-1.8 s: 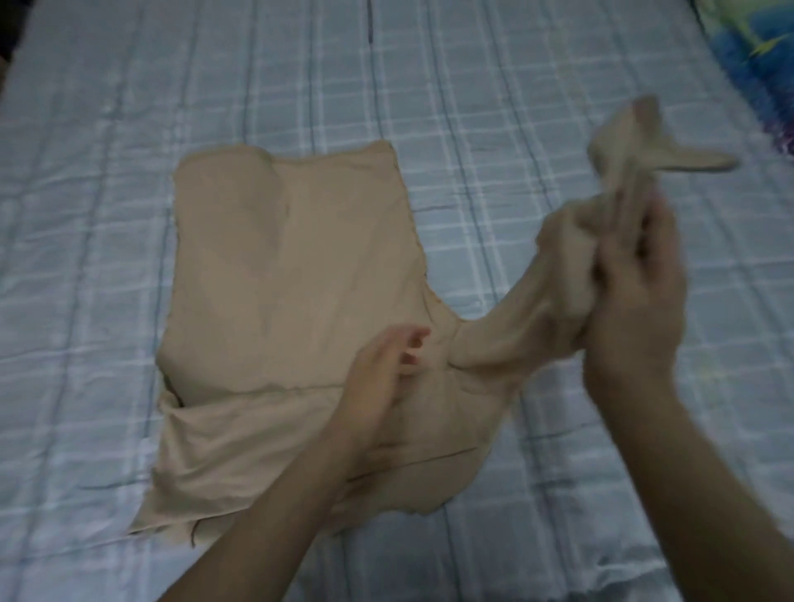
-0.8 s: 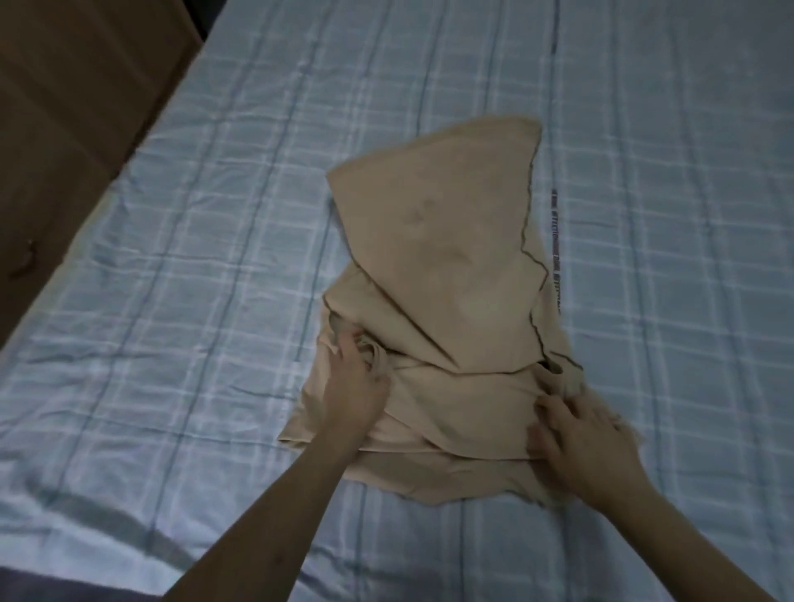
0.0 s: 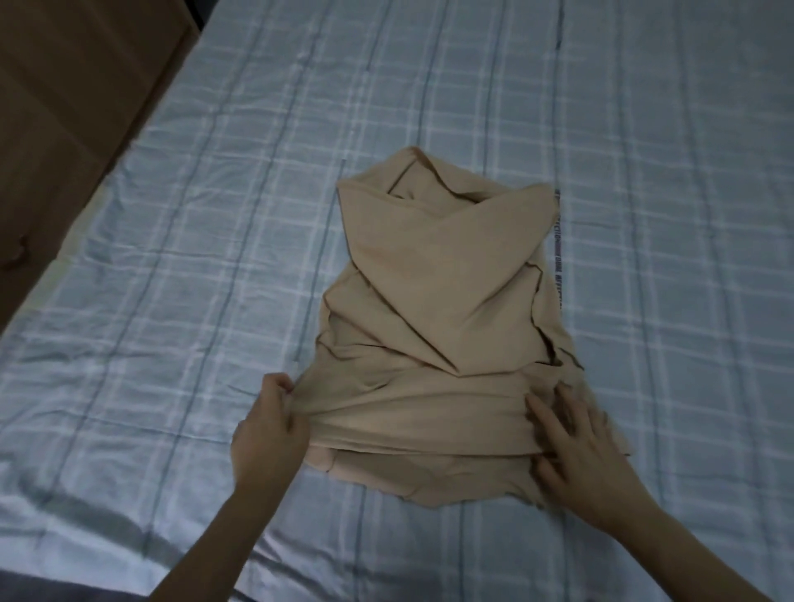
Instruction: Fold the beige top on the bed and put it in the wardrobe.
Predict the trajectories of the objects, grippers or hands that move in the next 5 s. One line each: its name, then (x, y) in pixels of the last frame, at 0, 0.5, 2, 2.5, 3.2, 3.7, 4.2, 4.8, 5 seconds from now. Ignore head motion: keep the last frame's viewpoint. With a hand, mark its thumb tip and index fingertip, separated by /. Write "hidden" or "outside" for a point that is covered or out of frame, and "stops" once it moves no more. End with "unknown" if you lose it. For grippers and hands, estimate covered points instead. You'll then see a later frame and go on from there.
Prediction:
beige top: (447, 338) (444, 341) hidden (475, 421) (465, 380) (459, 369) (460, 371) (452, 366) (465, 368)
left hand: (295, 413)/(289, 389) (338, 455)/(356, 413) unknown
right hand: (541, 458)/(534, 398) (591, 495)/(551, 436) unknown

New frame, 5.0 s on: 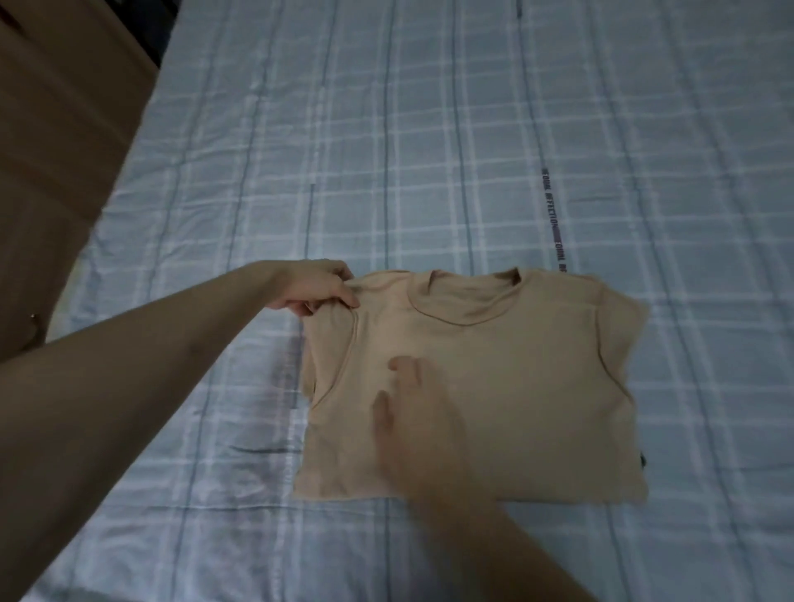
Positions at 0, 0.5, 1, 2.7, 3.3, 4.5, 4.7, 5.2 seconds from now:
beige top: (474, 387) (518, 388) (547, 397) (568, 366) (553, 386) (496, 339) (494, 324) (543, 323)
left hand: (357, 305)/(358, 292) (400, 277)/(404, 282) (591, 279)/(594, 274) (495, 344)/(507, 329) (445, 389)/(481, 363) (467, 336)/(437, 315) (505, 409)/(496, 343) (457, 316)/(478, 264)
right hand: (375, 403)/(391, 369) (375, 424)/(383, 376) (633, 453)/(666, 397) (559, 415)/(551, 408) (601, 556)/(582, 488) (551, 358)/(521, 331) (538, 346)/(522, 332) (595, 302)/(546, 214)

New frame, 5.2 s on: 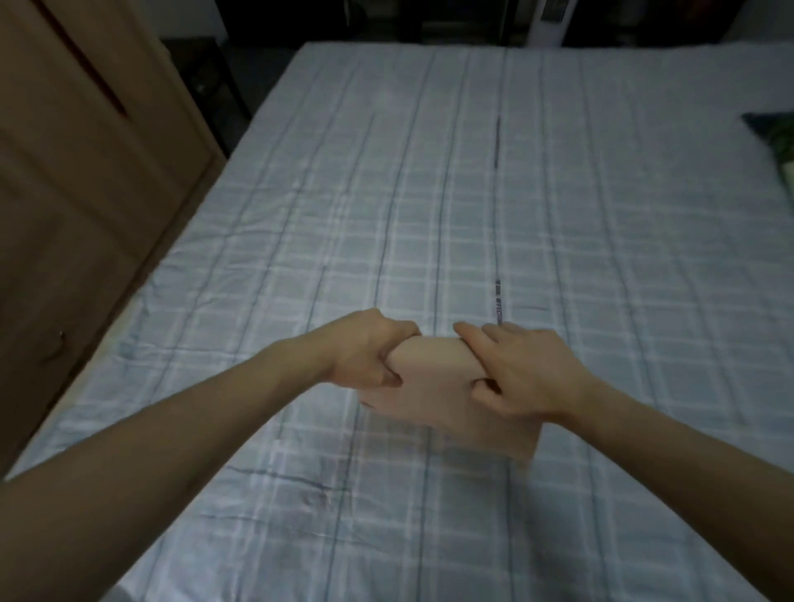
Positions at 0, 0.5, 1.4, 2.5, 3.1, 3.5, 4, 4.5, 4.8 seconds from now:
beige top: (447, 391) (9, 237) hidden hidden hidden hidden hidden hidden hidden
left hand: (398, 380)/(417, 349) outside unknown
right hand: (468, 381)/(456, 326) (6, 172)/(43, 67) unknown

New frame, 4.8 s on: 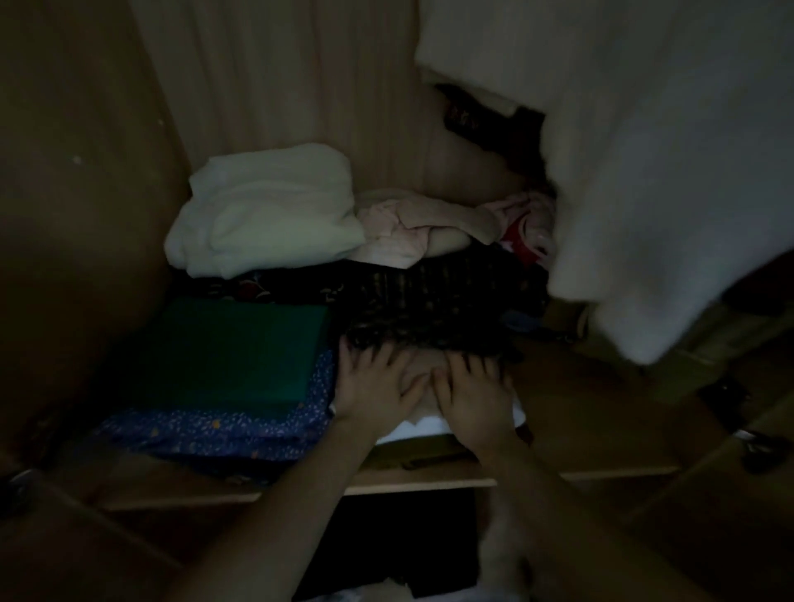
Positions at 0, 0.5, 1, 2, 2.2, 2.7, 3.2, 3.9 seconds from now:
left hand: (425, 374)/(412, 357) (376, 490)/(372, 437) outside unknown
right hand: (440, 374)/(450, 371) (432, 447)/(433, 410) outside/(222, 575) unknown

